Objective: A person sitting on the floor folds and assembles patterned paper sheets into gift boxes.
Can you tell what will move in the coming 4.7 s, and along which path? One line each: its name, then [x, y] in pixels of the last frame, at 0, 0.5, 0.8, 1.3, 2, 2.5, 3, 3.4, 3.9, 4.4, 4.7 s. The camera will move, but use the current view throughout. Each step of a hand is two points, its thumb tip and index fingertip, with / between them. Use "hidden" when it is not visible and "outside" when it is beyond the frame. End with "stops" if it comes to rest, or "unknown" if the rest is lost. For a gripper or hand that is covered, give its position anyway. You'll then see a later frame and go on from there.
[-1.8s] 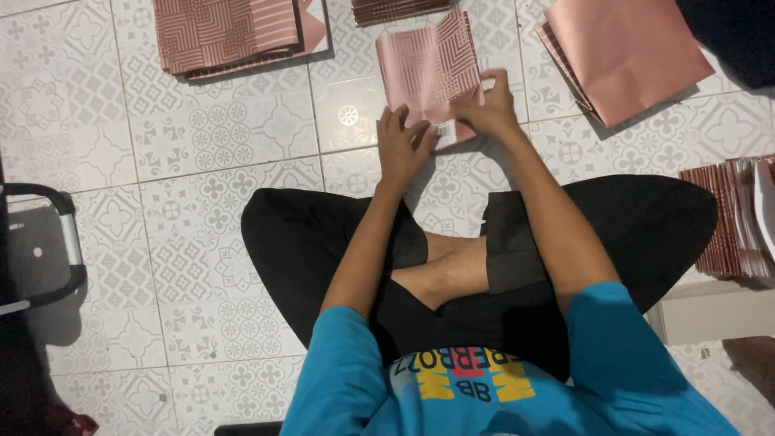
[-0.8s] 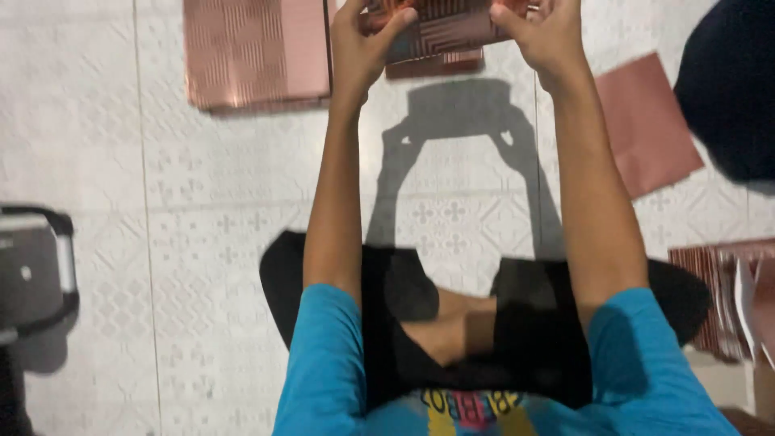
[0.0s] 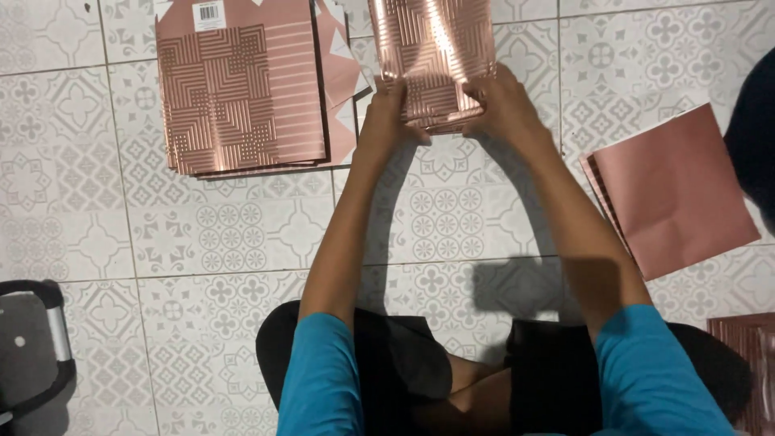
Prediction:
left hand: [424, 145]/[413, 87] [415, 141]/[412, 89] [412, 135]/[413, 104] [440, 118]/[414, 113] [428, 102]/[425, 87] [438, 97]/[433, 62] [440, 94]/[428, 59] [441, 94]/[428, 59] [436, 94]/[432, 67] [442, 141]/[436, 103] [414, 198]/[416, 185]
right hand: [470, 135]/[467, 90] [469, 140]/[462, 87] [470, 139]/[463, 92] [450, 139]/[467, 101] [442, 89]/[438, 60] [440, 91]/[436, 60] [439, 92]/[436, 57] [439, 90]/[435, 57] [436, 91]/[436, 70] [426, 92]/[432, 73] [430, 93]/[427, 80]

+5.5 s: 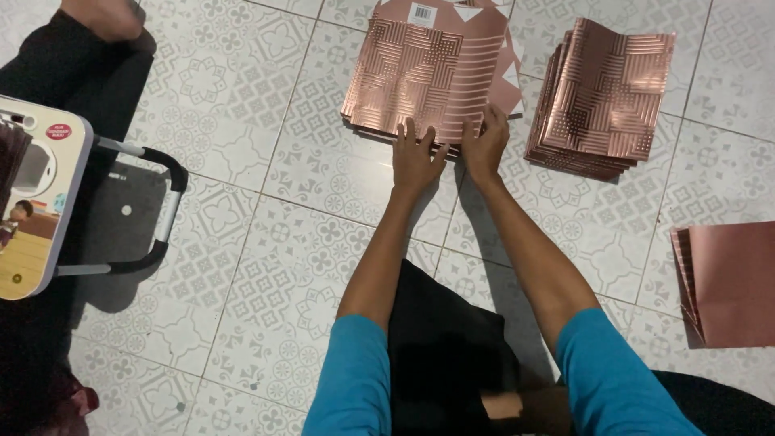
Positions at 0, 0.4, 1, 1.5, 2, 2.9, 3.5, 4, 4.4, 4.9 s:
rose-gold patterned paper sheet with barcode: [424, 69] [435, 71] [573, 128] [702, 246] [583, 224] [587, 224] [581, 219] [614, 224] [607, 229] [614, 224]
left hand: [449, 147]/[433, 128] [415, 139]/[393, 135] [485, 185]/[482, 173] [601, 294]/[619, 286] [507, 246]/[481, 212] [516, 235]/[512, 208] [492, 222]/[489, 204] [524, 234]/[524, 208] [510, 229]/[497, 202] [521, 226]/[513, 211]
right hand: [465, 121]/[484, 105] [483, 122]/[496, 106] [635, 199]/[661, 185] [747, 278]/[764, 251] [617, 255]/[649, 253] [621, 260]/[647, 248] [644, 256]/[649, 251] [666, 264]/[685, 248] [674, 261]/[683, 245] [692, 261]/[684, 246]

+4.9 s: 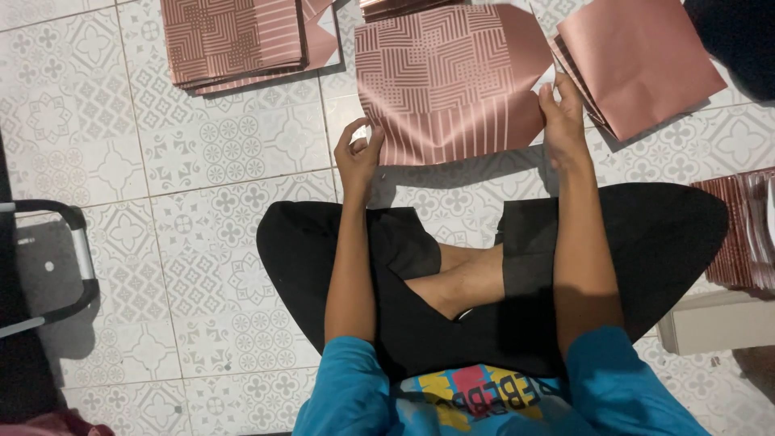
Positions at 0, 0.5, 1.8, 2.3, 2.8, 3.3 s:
left hand: [380, 131]/[372, 120] [381, 136]/[370, 119] [371, 138]/[360, 125] [389, 128]/[379, 123] [391, 136]/[379, 136] [427, 154]/[429, 134]
right hand: [544, 85]/[537, 74] [544, 89]/[545, 76] [535, 106]/[542, 91] [519, 100]/[537, 88] [452, 141]/[448, 124] [452, 145]/[448, 132]

